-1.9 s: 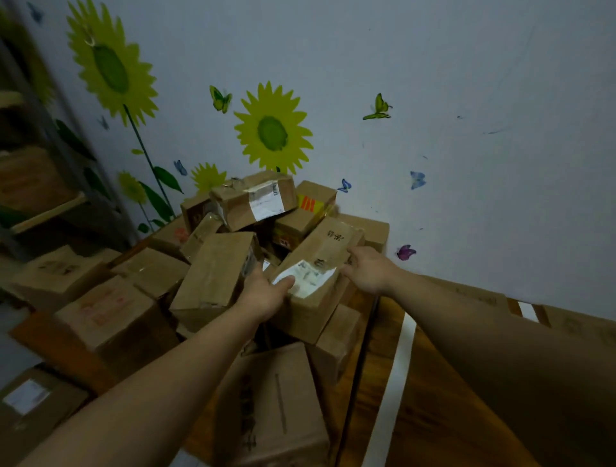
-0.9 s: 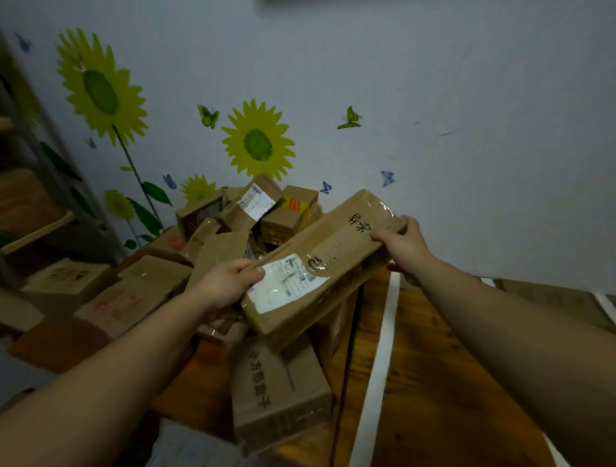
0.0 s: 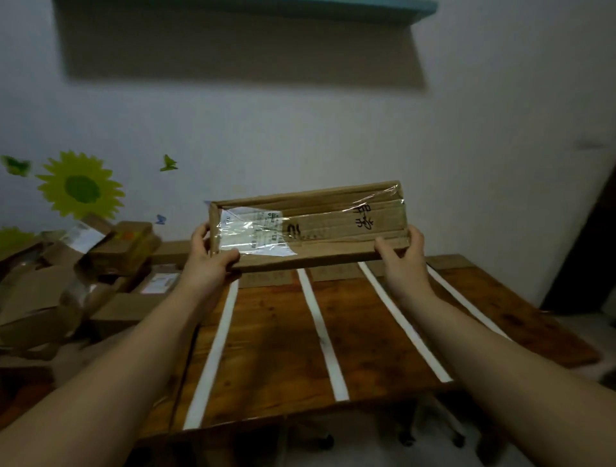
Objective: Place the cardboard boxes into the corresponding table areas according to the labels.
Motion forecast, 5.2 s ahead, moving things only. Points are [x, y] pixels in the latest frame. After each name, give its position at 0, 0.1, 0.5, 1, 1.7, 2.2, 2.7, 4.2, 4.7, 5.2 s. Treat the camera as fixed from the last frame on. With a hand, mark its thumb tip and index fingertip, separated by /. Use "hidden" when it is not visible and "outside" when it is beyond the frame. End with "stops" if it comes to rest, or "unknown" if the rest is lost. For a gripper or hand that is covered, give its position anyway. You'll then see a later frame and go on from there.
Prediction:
long cardboard box with torn white label: [308, 226] [363, 234] [500, 242] [509, 231] [505, 270] [496, 268] stops
small taped cardboard box with barcode label and handwriting: [40, 303] [40, 303] [40, 303] [40, 303] [40, 303] [40, 303] [40, 303] [40, 303] [37, 299] [83, 242]
left hand: [236, 251]/[210, 219] [289, 253]/[269, 221] [430, 250]/[415, 223] [460, 238]/[447, 225] [483, 273]/[469, 266] [476, 267]/[453, 263] [460, 256]/[435, 249] [52, 296]/[17, 284] [26, 293]/[11, 299] [69, 247]/[42, 245]
right hand: [380, 236]/[400, 219] [431, 246]/[454, 225] [565, 257]/[588, 239] [548, 241]/[564, 230] [527, 269]/[529, 269] [516, 271]/[523, 269] [493, 247]/[487, 240] [103, 293]/[106, 280] [38, 285]/[45, 279] [97, 247]/[107, 229]

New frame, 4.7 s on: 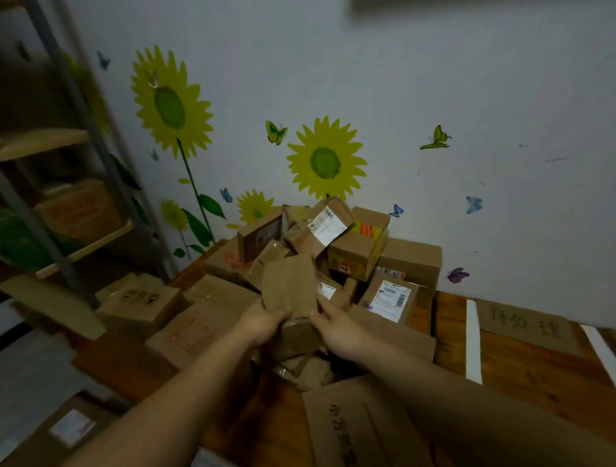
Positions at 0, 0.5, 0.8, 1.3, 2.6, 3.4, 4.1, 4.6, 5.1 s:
small taped cardboard box with barcode label and handwriting: [291, 300] [360, 258] [510, 298] outside hidden hidden hidden outside hidden
left hand: [292, 306]/[275, 301] [359, 275]/[321, 256] [497, 251]/[408, 229] [592, 343]/[591, 297] unknown
right hand: [307, 303]/[307, 288] [391, 281]/[399, 250] [570, 328]/[562, 286] outside unknown

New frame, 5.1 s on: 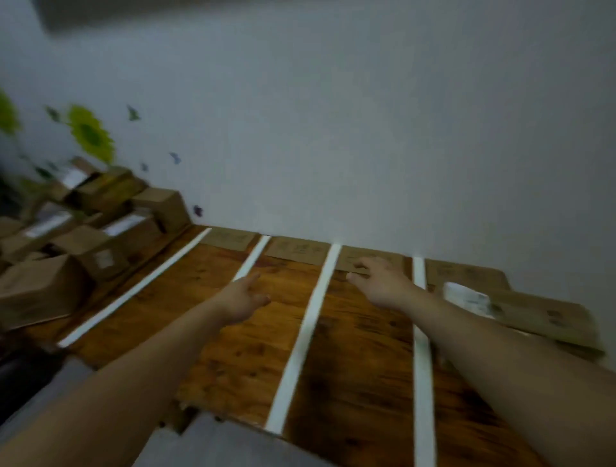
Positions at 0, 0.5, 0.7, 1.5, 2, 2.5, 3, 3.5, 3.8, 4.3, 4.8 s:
flat cardboard box with red-stamped label: [40, 232] [40, 232] [40, 232] [40, 232] [37, 232] [52, 238] [34, 205] [70, 215] [131, 222] [165, 267] [175, 271]
left hand: [270, 293]/[258, 268] [17, 294]/[10, 273] outside outside outside [29, 228]/[35, 226] outside/[3, 193] [27, 228]/[45, 197] [97, 232]/[110, 204] [136, 278]/[153, 261] [139, 286]/[157, 270]
right hand: [346, 271]/[353, 262] [107, 267]/[133, 251] [81, 261]/[105, 248] outside [12, 225]/[35, 220] [31, 225]/[49, 221] outside/[20, 192] [34, 235]/[54, 205] [104, 248]/[121, 214] [145, 278]/[175, 263] [159, 291]/[182, 277]

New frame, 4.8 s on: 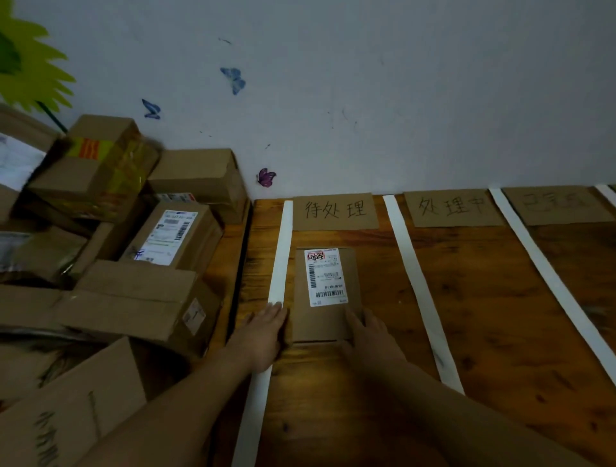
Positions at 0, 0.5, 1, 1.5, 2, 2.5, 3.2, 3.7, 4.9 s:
flat cardboard box with red-stamped label: [326, 294] [315, 279] stops
crumpled cardboard box with wraparound white label: [19, 162] [19, 162] [19, 162] [19, 162] [12, 165] outside outside [370, 254] [372, 271]
left hand: [281, 338]/[287, 298] [280, 331]/[272, 289] [103, 294]/[85, 246] outside outside outside outside [313, 254]/[316, 215] [319, 318]/[309, 276]
right hand: [334, 338]/[344, 301] [322, 320]/[336, 286] [188, 279]/[212, 246] outside/[27, 194] outside/[26, 100] outside [46, 217]/[42, 192] [394, 293]/[437, 221] [366, 292]/[380, 264]

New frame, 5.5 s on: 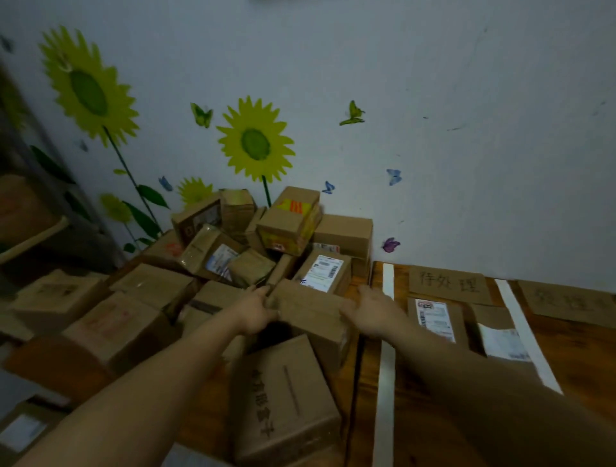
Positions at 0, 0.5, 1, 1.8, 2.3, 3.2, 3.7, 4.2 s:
cardboard box with shipping label and red-blue sticker: [310, 318] [310, 307] [311, 265] [324, 234] [408, 287] hidden outside outside
left hand: [283, 311]/[268, 284] [289, 303]/[276, 290] [246, 215]/[270, 233] [263, 280]/[245, 236] [310, 273]/[311, 224] outside outside outside
right hand: [337, 303]/[350, 295] [328, 314]/[345, 300] [347, 238]/[357, 232] [396, 272]/[422, 245] [457, 318]/[534, 252] unknown

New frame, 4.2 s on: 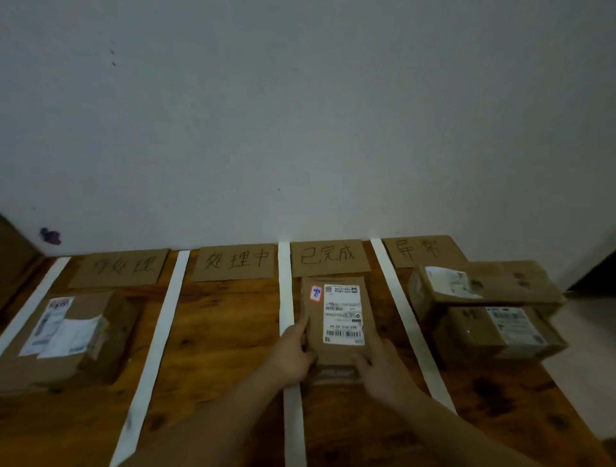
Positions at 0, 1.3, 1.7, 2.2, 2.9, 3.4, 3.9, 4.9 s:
cardboard box with shipping label and red-blue sticker: [338, 323] [289, 330] stops
left hand: [316, 351]/[310, 307] outside outside outside outside outside outside unknown
right hand: [354, 347]/[360, 317] outside outside outside outside outside outside unknown

